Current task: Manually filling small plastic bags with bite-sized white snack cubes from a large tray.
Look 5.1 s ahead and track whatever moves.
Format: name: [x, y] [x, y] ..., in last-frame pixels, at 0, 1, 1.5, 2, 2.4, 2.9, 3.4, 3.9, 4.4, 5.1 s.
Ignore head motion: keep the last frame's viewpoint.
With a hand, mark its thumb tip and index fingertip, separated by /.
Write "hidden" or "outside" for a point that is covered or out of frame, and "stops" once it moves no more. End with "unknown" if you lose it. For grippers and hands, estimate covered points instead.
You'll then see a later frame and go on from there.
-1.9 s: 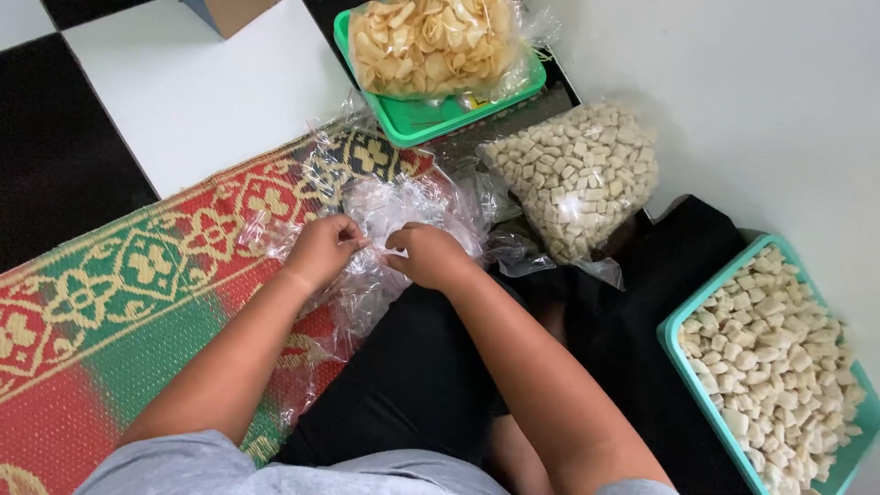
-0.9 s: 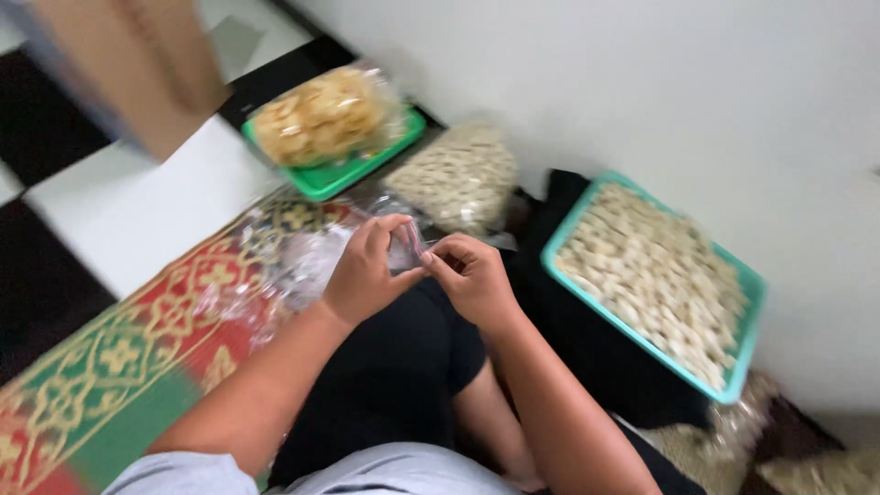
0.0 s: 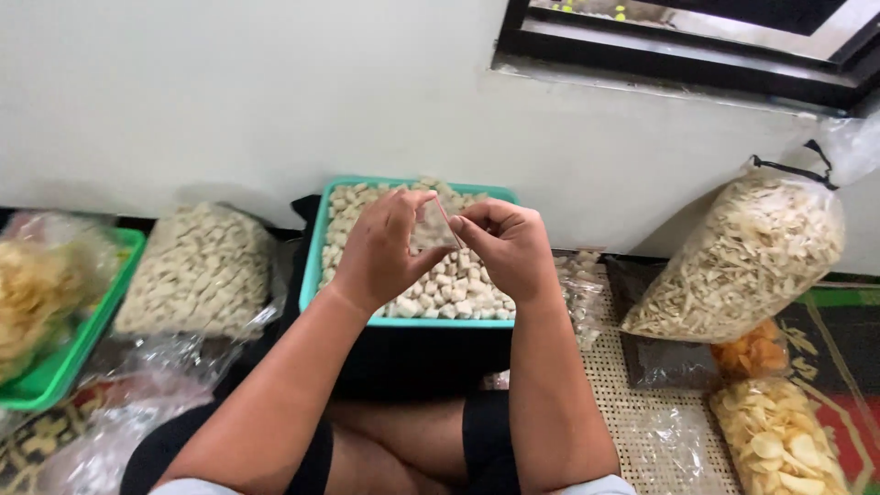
small clear zip bag with red seal: [435, 228] [432, 235] [438, 237] [439, 237] [437, 242] [433, 243] [429, 255] [431, 254] [425, 259] [421, 258]
left hand: [456, 249]/[434, 194] [448, 246]/[436, 211] [448, 241]/[443, 209] [454, 237]/[443, 220] [436, 231]/[441, 225] [429, 236]/[432, 236] [413, 254]/[438, 229] [446, 279]/[441, 229] [439, 274]/[435, 244] [439, 267]/[431, 256]
right hand: [458, 225]/[458, 226] [454, 233]/[453, 236] [451, 241]/[451, 234] [454, 232]/[451, 227] [450, 238]/[445, 232] [443, 245]/[442, 242] [448, 259]/[439, 253] [451, 251]/[447, 239] [450, 260]/[434, 258] [433, 257]/[438, 258]

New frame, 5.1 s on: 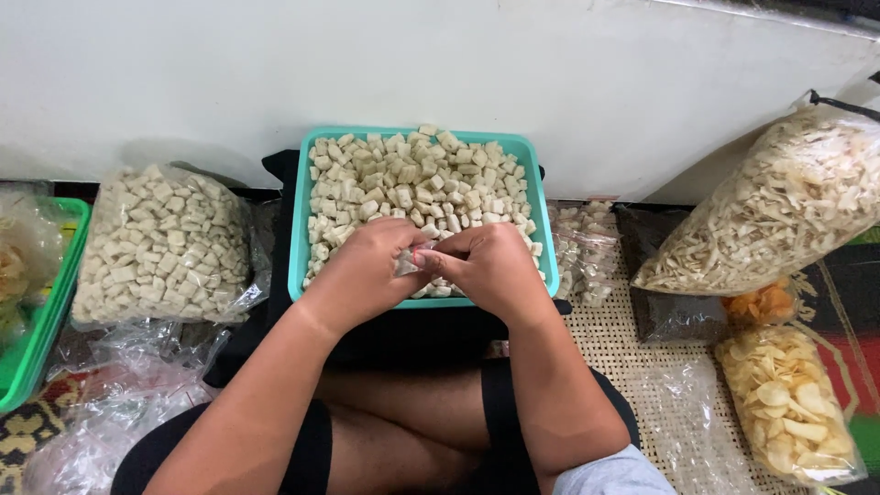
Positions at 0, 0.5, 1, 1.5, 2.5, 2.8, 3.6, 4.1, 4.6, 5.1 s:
small clear zip bag with red seal: [411, 260] [384, 238] [370, 232] [383, 235] [406, 254] [411, 258] [415, 255] [410, 258] [369, 221] [380, 232]
left hand: [433, 271]/[423, 258] [398, 258]/[394, 241] [383, 244]/[380, 225] [397, 259]/[397, 226] [437, 263]/[415, 243] [440, 273]/[419, 244] [430, 278]/[403, 256] [433, 277]/[406, 262] [397, 242]/[373, 222] [406, 251]/[381, 231]
right hand: [426, 258]/[431, 257] [468, 238]/[465, 225] [445, 235]/[438, 219] [447, 230]/[442, 218] [420, 255]/[418, 249] [418, 253]/[422, 247] [421, 258]/[402, 278] [428, 265]/[405, 276] [440, 253]/[429, 246] [427, 284]/[430, 279]

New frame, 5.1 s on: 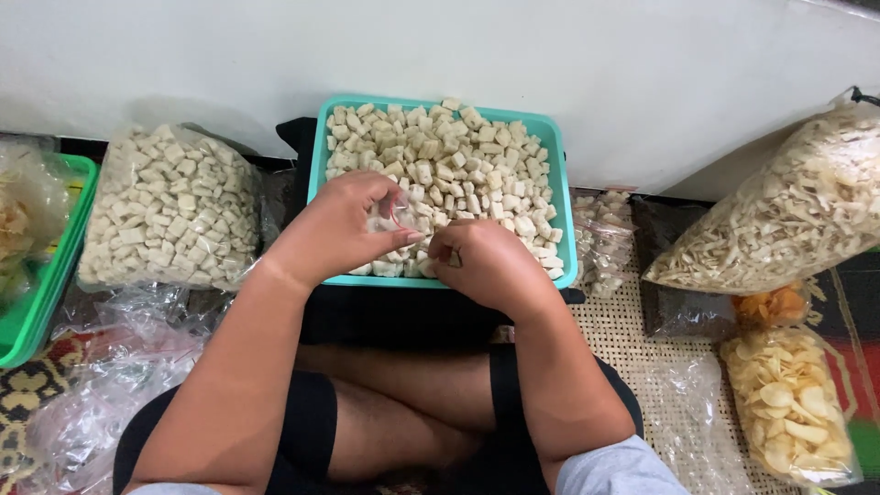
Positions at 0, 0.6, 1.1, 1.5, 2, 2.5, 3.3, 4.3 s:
small clear zip bag with red seal: [392, 214] [395, 210] [415, 230] [422, 236] [420, 234] [425, 238] [417, 258] [412, 249]
white snack cube: hidden [456, 216] [435, 227] [431, 227] [427, 227] hidden hidden hidden
left hand: [417, 235]/[393, 213] [425, 235]/[401, 206] [452, 251]/[427, 215] [450, 261]/[439, 219] [412, 210]/[417, 217] [431, 231]/[431, 228] [433, 233]/[429, 245] [426, 229]/[424, 234]
right hand: [437, 270]/[439, 265] [465, 224]/[468, 209] [447, 237]/[451, 220] [439, 237]/[439, 224] [446, 237]/[447, 221] [439, 242]/[444, 227] [444, 259]/[435, 253] [439, 255]/[429, 248]

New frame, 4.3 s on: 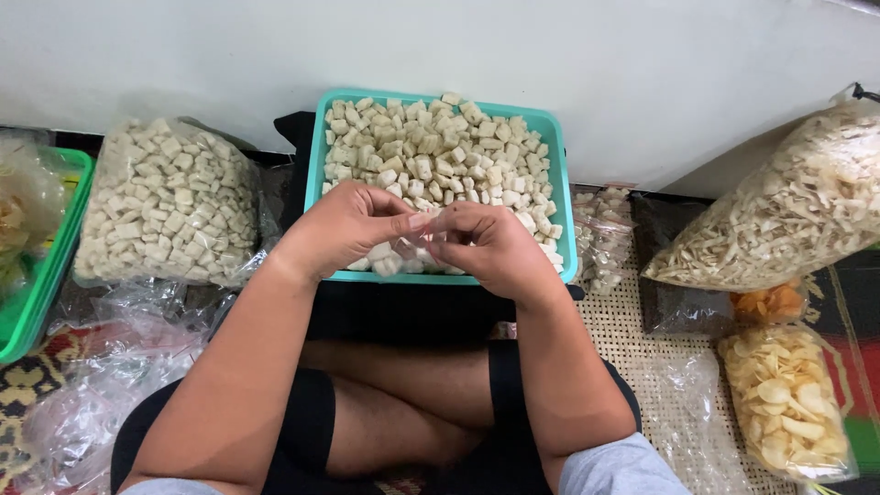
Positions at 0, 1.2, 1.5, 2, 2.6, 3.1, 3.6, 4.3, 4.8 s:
small clear zip bag with red seal: [408, 245] [400, 219] [387, 206] [386, 203] [389, 209] [401, 220] [410, 231] [412, 250] [416, 236]
left hand: [423, 224]/[421, 230] [424, 243]/[421, 209] [409, 229]/[408, 192] [413, 231]/[407, 196] [416, 236]/[412, 197] [430, 247]/[422, 201] [441, 257]/[436, 202] [425, 233]/[431, 210] [406, 213]/[409, 200]
right hand: [436, 251]/[425, 244] [439, 217]/[433, 210] [431, 233]/[428, 222] [401, 265]/[396, 256] [427, 235]/[419, 222] [447, 211]/[452, 197] [425, 224]/[427, 212] [430, 227]/[433, 217] [435, 222]/[438, 209]

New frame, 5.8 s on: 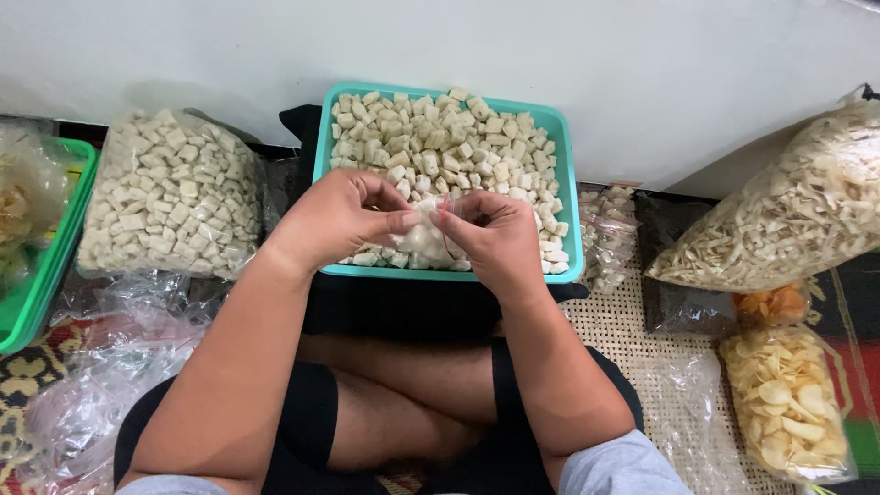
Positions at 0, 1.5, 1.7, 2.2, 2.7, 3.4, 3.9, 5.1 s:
small clear zip bag with red seal: [424, 234] [415, 223] [414, 226] [412, 218] [387, 193] [379, 190] [395, 201] [423, 228]
left hand: [414, 225]/[408, 213] [429, 251]/[426, 181] [443, 272]/[440, 187] [426, 246]/[427, 192] [414, 221]/[402, 169] [419, 211]/[404, 167] [423, 234]/[412, 177] [450, 251]/[442, 205]
right hand: [436, 215]/[443, 218] [430, 235]/[434, 219] [422, 243]/[430, 217] [447, 225]/[447, 205] [454, 218]/[449, 203] [444, 228]/[438, 207] [457, 223]/[456, 198] [444, 230]/[439, 230]

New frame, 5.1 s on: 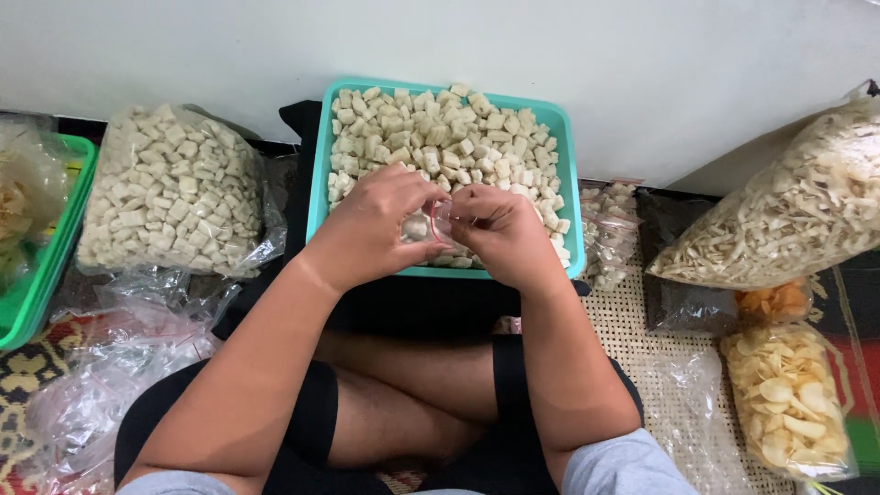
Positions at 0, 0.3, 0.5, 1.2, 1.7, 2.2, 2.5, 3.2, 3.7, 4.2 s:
small clear zip bag with red seal: [426, 223] [429, 225] [431, 228] [399, 199] [399, 198] [402, 202] [404, 206] [423, 223] [431, 226] [425, 220]
white snack cube: hidden hidden hidden hidden hidden [444, 231] [451, 211] hidden hidden hidden
left hand: [454, 246]/[446, 199] [461, 251]/[450, 207] [457, 253]/[451, 211] [430, 225]/[418, 176] [429, 226]/[419, 177] [427, 230]/[418, 179] [433, 235]/[425, 184] [464, 249]/[455, 200] [466, 253]/[456, 199] [454, 246]/[448, 192]
right hand: [447, 225]/[443, 225] [451, 230]/[438, 246] [455, 233]/[440, 254] [454, 242]/[443, 229] [442, 256]/[447, 246] [460, 237]/[447, 225] [463, 215]/[463, 201] [434, 221]/[440, 211] [428, 223]/[432, 220] [487, 193]/[487, 188]

